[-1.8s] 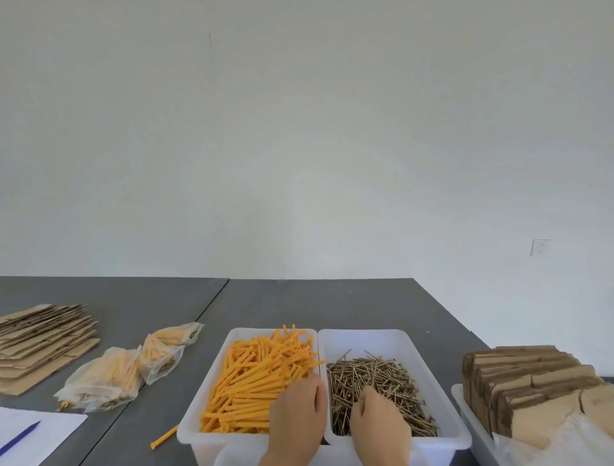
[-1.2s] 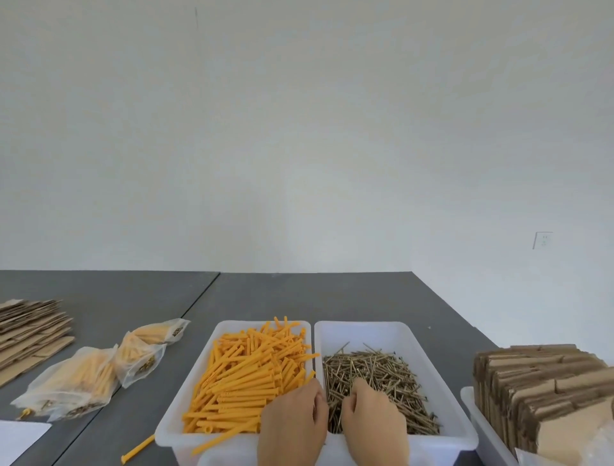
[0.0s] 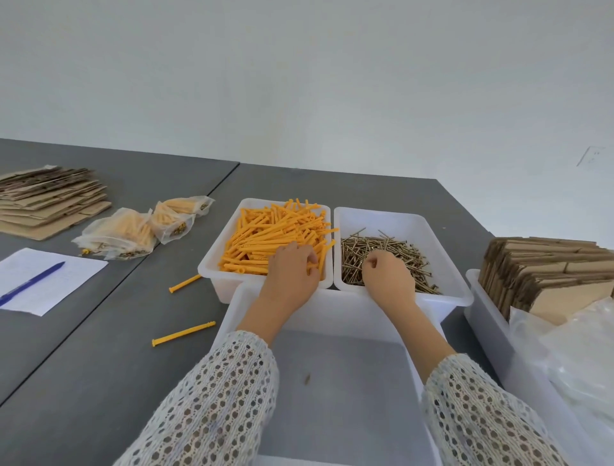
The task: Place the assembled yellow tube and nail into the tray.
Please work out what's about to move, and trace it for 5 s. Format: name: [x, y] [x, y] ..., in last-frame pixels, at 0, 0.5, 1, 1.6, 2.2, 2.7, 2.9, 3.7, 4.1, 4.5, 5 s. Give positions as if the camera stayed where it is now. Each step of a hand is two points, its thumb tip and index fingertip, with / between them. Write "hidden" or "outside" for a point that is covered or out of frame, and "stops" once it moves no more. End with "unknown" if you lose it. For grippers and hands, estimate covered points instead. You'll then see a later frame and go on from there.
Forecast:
yellow plastic tube: hidden [295, 261] [302, 268] [312, 264] [324, 261] [320, 261] [323, 264] [377, 344] [370, 344] stops
long metal nail: hidden [382, 256] [396, 241] [354, 253] [353, 254] [355, 252] [351, 256] [403, 349] stops
left hand: [310, 266]/[315, 262] [289, 264]/[310, 263] [311, 263]/[312, 261] [327, 260]/[327, 263] [334, 257]/[335, 256] [332, 257]/[332, 257] [337, 262]/[336, 262] [393, 337]/[387, 335] [380, 372]/[379, 364] [392, 343]/[391, 338] [320, 229]/[323, 235]
right hand: [375, 266]/[366, 272] [386, 258]/[383, 242] [390, 244]/[384, 242] [374, 244]/[362, 246] [367, 245]/[353, 249] [371, 243]/[359, 246] [362, 248]/[349, 252] [404, 242]/[379, 243] [397, 242]/[376, 244] [383, 247]/[371, 247] [363, 273]/[355, 265]

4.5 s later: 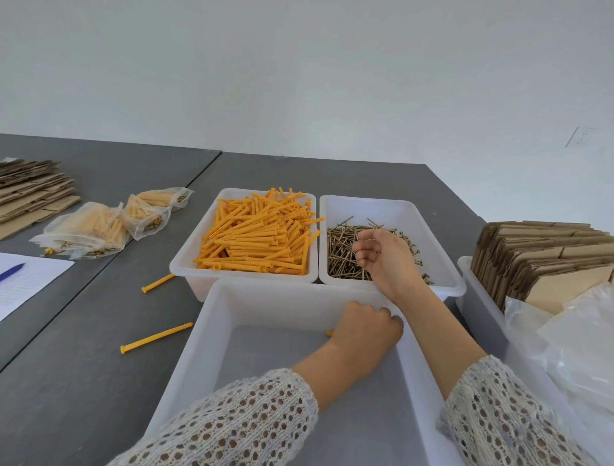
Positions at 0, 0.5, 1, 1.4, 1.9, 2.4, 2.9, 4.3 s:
yellow plastic tube: hidden hidden hidden hidden [261, 241] [299, 236] [301, 246] [374, 349]
long metal nail: hidden hidden hidden hidden [348, 230] [360, 233] [345, 236] [398, 349]
left hand: [381, 338]/[381, 333] [301, 219]/[305, 226] [245, 244]/[256, 233] [263, 234]/[267, 230] [253, 246]/[265, 236] [292, 237]/[299, 231] [301, 245]/[308, 239] [384, 340]/[383, 331]
right hand: [371, 236]/[358, 237] [350, 264]/[342, 256] [359, 266]/[351, 265] [364, 258]/[354, 253] [348, 233]/[343, 224] [356, 226]/[345, 230] [357, 220]/[337, 234] [403, 232]/[383, 231]

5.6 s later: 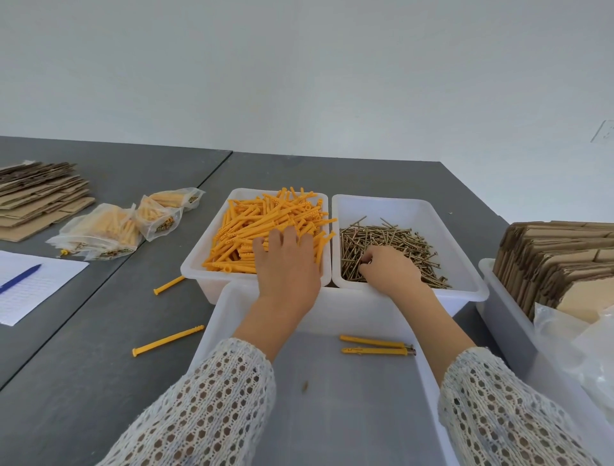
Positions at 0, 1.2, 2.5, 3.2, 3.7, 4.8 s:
yellow plastic tube: hidden hidden [303, 253] [332, 235] [336, 242] [328, 229]
long metal nail: hidden hidden [376, 244] [389, 226] [394, 226] [340, 212]
left hand: [307, 255]/[305, 239] [320, 252]/[341, 244] [283, 240]/[291, 236] [322, 240]/[311, 259] [325, 247]/[311, 266] [329, 225]/[340, 243]
right hand: [366, 262]/[363, 259] [373, 263]/[377, 266] [387, 250]/[375, 248] [406, 219]/[400, 216] [423, 222]/[415, 220] [370, 209]/[347, 230]

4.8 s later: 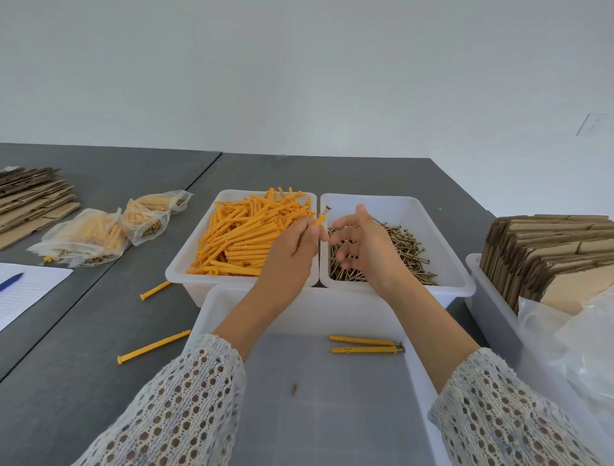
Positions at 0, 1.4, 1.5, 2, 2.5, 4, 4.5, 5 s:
yellow plastic tube: [313, 229] [367, 354] stops
long metal nail: [325, 211] [405, 359] stops
yellow plastic tube: hidden hidden hidden hidden hidden [301, 234] [310, 246] [319, 247]
long metal nail: hidden hidden hidden hidden hidden [364, 249] [389, 233] [360, 237]
left hand: [314, 225]/[326, 243] [389, 387]/[387, 372] [392, 363]/[387, 353] [309, 237]/[316, 220] [291, 252]/[281, 233] [291, 227]/[297, 221] [307, 241]/[314, 243] [315, 248]/[327, 234]
right hand: [356, 208]/[334, 229] [379, 241]/[363, 244] [381, 241]/[365, 245] [372, 245]/[376, 237] [370, 257]/[373, 267] [376, 259]/[360, 248] [388, 242]/[389, 228] [355, 240]/[362, 226]

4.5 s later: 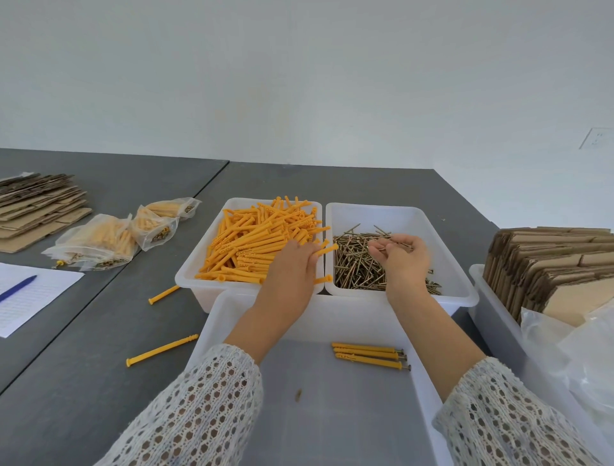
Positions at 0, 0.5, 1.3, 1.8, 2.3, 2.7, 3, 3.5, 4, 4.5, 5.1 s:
yellow plastic tube: [317, 254] [325, 255] [337, 261] [334, 261] [334, 259] [382, 286] [368, 368] [374, 371] [368, 371] stops
long metal nail: [393, 242] [365, 246] [380, 250] [386, 249] [359, 249] [407, 271] [411, 356] [409, 372] stops
left hand: [313, 249]/[320, 251] [321, 256]/[333, 243] [329, 260]/[343, 250] [327, 260]/[343, 251] [334, 257]/[337, 258] [381, 286]/[384, 298] [385, 365]/[380, 362] [387, 364]/[389, 352] [394, 309]/[383, 319] [303, 263]/[290, 242] [297, 264]/[301, 252]
right hand: [392, 251]/[393, 237] [360, 248]/[367, 235] [387, 252]/[395, 232] [397, 253]/[406, 232] [359, 239]/[360, 226] [409, 236]/[389, 237] [394, 241]/[382, 241] [380, 244]/[371, 242] [371, 274]/[369, 262] [366, 274]/[371, 285] [376, 263]/[369, 271]

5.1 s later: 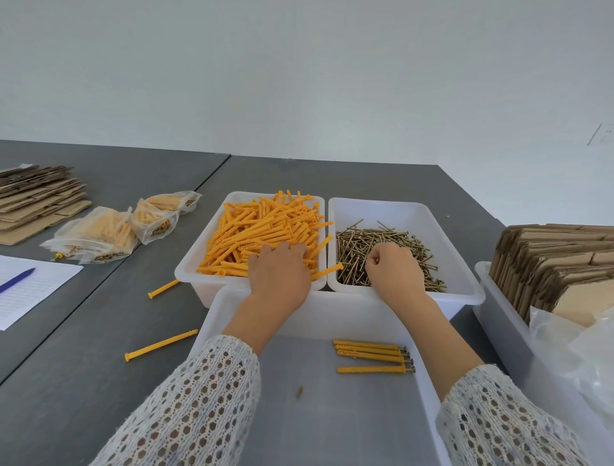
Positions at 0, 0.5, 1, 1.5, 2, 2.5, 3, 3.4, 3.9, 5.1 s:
yellow plastic tube: hidden [311, 245] [315, 242] [325, 241] [322, 243] [324, 247] [318, 250] [322, 247] [322, 249] [342, 271]
long metal nail: hidden [373, 228] [364, 229] [374, 230] [377, 228] [344, 236] [333, 242] [337, 242] [336, 243] [366, 246]
left hand: [300, 260]/[303, 247] [317, 250]/[315, 236] [312, 241]/[318, 237] [343, 230]/[314, 265] [331, 222]/[314, 266] [324, 243]/[322, 258] [312, 239]/[310, 251] [315, 239]/[313, 243] [317, 242]/[318, 244] [359, 259]/[379, 267]
right hand: [380, 259]/[372, 267] [374, 228]/[372, 229] [366, 222]/[357, 245] [375, 215]/[373, 255] [373, 225]/[371, 231] [342, 241]/[331, 229] [336, 242]/[322, 237] [336, 248]/[333, 250] [334, 251]/[330, 250] [391, 227]/[369, 235]

